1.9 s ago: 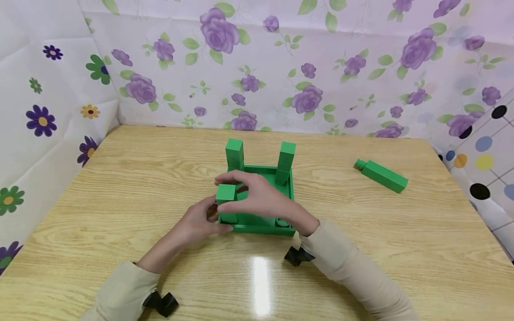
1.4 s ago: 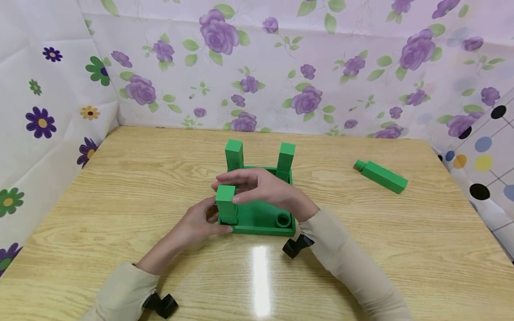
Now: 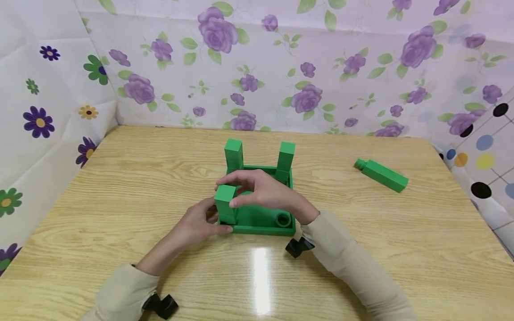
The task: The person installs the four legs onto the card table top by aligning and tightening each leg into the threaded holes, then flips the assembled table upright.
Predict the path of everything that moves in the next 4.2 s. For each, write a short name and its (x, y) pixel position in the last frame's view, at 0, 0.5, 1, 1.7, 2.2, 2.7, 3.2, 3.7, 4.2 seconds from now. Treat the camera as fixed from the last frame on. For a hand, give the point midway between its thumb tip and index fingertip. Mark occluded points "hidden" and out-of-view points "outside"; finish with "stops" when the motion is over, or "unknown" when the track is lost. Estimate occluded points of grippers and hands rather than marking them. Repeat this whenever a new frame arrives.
green square table leg: (383, 175) (383, 175) (383, 175) (383, 175) (383, 175) (382, 176) (383, 175) (380, 174) (359, 174)
right hand: (222, 193) (221, 192) (256, 184) (361, 167) (391, 169) (390, 177) (388, 180) (392, 176) (372, 166)

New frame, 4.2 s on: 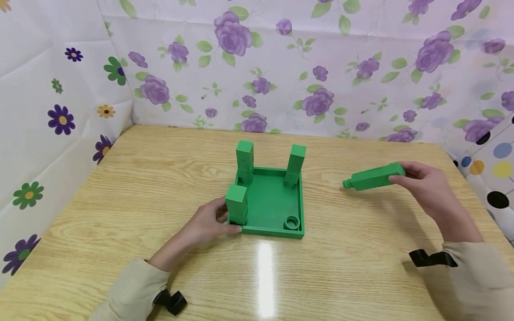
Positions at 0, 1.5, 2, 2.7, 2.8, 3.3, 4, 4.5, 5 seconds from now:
green square table leg: (375, 177) (309, 200) (303, 205) (300, 204) stops
right hand: (384, 171) (302, 185) (293, 193) (292, 188) (294, 187) (294, 193) (293, 197) (295, 196) (294, 192)

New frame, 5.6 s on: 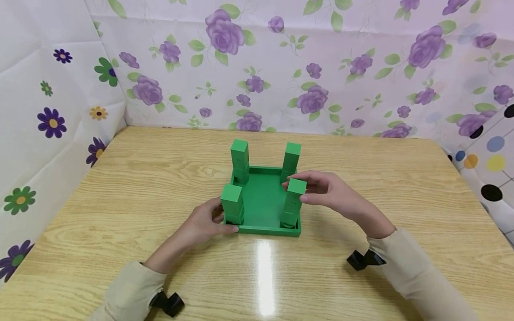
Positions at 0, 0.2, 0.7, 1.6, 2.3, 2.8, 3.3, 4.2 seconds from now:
right hand: (289, 187) (289, 188) (287, 195) (289, 198) (284, 194) (291, 190) (289, 194) (288, 198)

